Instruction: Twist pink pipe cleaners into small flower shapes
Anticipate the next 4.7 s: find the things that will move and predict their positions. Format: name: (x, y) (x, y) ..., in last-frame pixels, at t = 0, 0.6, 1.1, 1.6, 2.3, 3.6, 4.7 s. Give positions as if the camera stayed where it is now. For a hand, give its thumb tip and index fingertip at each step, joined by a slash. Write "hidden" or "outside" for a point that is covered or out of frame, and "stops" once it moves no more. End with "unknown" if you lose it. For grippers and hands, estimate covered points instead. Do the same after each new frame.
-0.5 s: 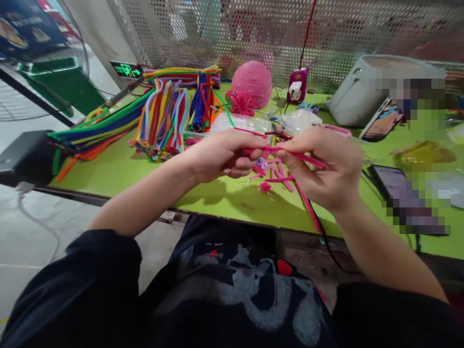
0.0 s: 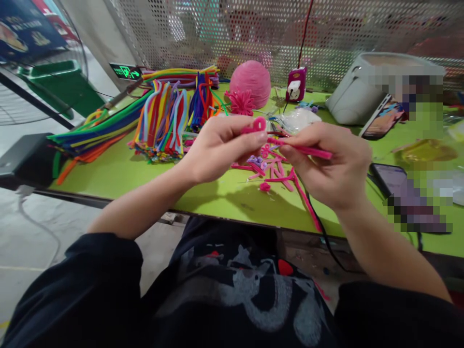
hot pink pipe cleaner flower: (276, 140) (277, 145) (277, 143) (271, 138) (272, 140) (258, 182) (243, 209)
left hand: (265, 136)/(247, 153) (263, 143)/(253, 155) (257, 152)/(267, 145) (265, 159)/(260, 107) (268, 163)/(267, 115) (241, 187)/(238, 182) (243, 194)/(231, 178)
right hand: (281, 149)/(282, 153) (278, 150)/(283, 154) (291, 143)/(293, 151) (282, 154)/(292, 154) (287, 148)/(292, 152) (265, 184)/(277, 194) (274, 220)/(273, 231)

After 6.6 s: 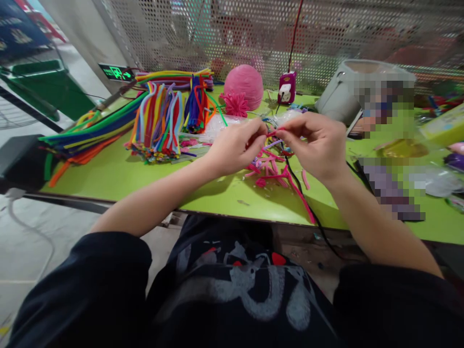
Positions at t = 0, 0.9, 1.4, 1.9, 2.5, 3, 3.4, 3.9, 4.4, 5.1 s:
hot pink pipe cleaner flower: (271, 134) (272, 140) (274, 143) (269, 144) (271, 148) (275, 164) (265, 141) (269, 125) (259, 131) (256, 140)
left hand: (261, 139)/(263, 143) (267, 144)/(263, 151) (277, 148)/(266, 158) (268, 146)/(260, 157) (272, 152)/(265, 157) (288, 174)/(267, 182) (271, 159)/(270, 126) (263, 124)/(254, 146) (254, 115)/(242, 145) (253, 127)/(244, 141)
right hand: (276, 132)/(278, 133) (284, 140)/(273, 141) (280, 144)/(277, 147) (274, 143)/(279, 155) (274, 154)/(276, 149) (277, 170)/(282, 170) (284, 140)/(291, 138) (287, 124)/(293, 126) (281, 145)/(278, 140) (262, 153)/(263, 162)

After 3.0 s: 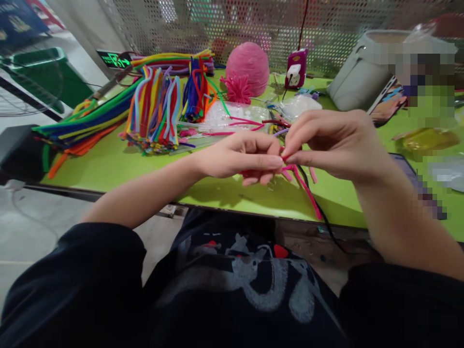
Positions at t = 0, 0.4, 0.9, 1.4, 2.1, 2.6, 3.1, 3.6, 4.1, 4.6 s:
hot pink pipe cleaner flower: (280, 155) (268, 128) (274, 109) (262, 117) (259, 128) (268, 148) (267, 155) (271, 157) (270, 148) (279, 136)
left hand: (295, 165)/(269, 175) (275, 148)/(275, 111) (267, 107)/(257, 134) (256, 97)/(243, 134) (256, 112)/(245, 129) (268, 145)/(253, 158) (281, 147)/(255, 159) (284, 139)/(263, 159) (283, 146)/(269, 150) (271, 116)/(263, 134)
right hand: (282, 162)/(287, 162) (291, 127)/(299, 124) (295, 107)/(302, 111) (288, 133)/(284, 127) (266, 143)/(267, 153) (267, 148)/(267, 140) (270, 150)/(269, 144) (273, 146)/(273, 144) (274, 138)/(279, 142) (288, 116)/(294, 127)

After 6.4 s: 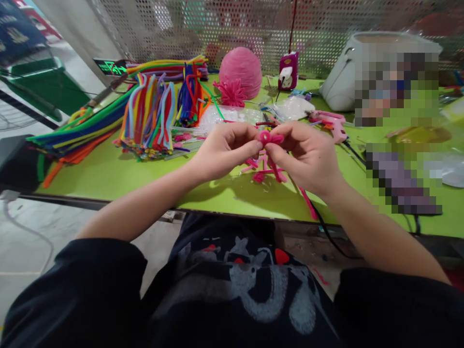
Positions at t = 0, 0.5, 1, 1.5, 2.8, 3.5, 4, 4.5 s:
bundle of pastel and multicolored pipe cleaners: (147, 115) (147, 115) (147, 115) (147, 115) (147, 115) (147, 115) (154, 113) (156, 79)
left hand: (269, 148)/(261, 152) (267, 149)/(258, 152) (270, 146)/(258, 155) (258, 121)/(255, 138) (265, 142)/(253, 149) (240, 131)/(238, 129) (178, 124)/(168, 112) (154, 73)/(153, 71)
right hand: (267, 147)/(265, 148) (270, 149)/(269, 151) (269, 143)/(266, 144) (270, 129)/(273, 136) (258, 136)/(273, 147) (260, 143)/(263, 149) (269, 139)/(267, 142) (204, 111)/(208, 112)

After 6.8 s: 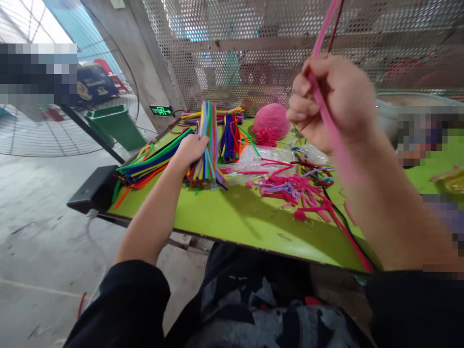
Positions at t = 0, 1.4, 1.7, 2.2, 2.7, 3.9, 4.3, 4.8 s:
light pink pipe cleaner: (316, 85) (302, 160) (290, 164) (271, 137) (307, 149) (316, 151) (329, 150) (318, 166)
left hand: (211, 135)/(208, 143) (283, 153)/(287, 152) (278, 142)/(274, 152) (313, 179)/(306, 182) (318, 189)/(296, 199) (300, 198)/(297, 199) (306, 201)/(295, 202) (288, 189)/(276, 198)
right hand: (298, 75)/(303, 75) (315, 163)/(321, 162) (304, 175)/(311, 174) (303, 167)/(304, 174) (291, 177)/(287, 179) (289, 179)/(291, 180) (292, 173)/(296, 172) (342, 137)/(348, 152)

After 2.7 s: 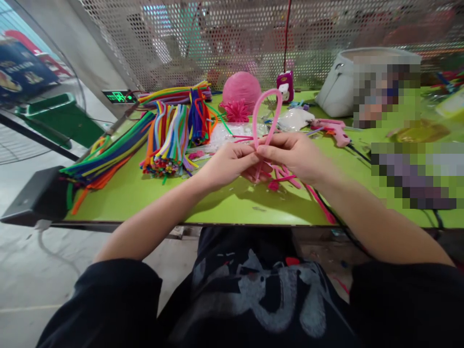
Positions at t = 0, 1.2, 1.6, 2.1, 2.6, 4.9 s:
light pink pipe cleaner: (267, 114) (277, 116) (289, 113) (282, 133) (276, 134) (279, 126)
left hand: (280, 156)/(265, 170) (268, 168)/(266, 171) (273, 170)/(265, 173) (258, 161)/(248, 173) (248, 161)/(243, 169) (271, 127)/(267, 144)
right hand: (254, 148)/(253, 151) (254, 150)/(258, 151) (257, 144)/(262, 143) (302, 97)/(308, 113) (303, 107)/(300, 110) (284, 119)/(267, 116)

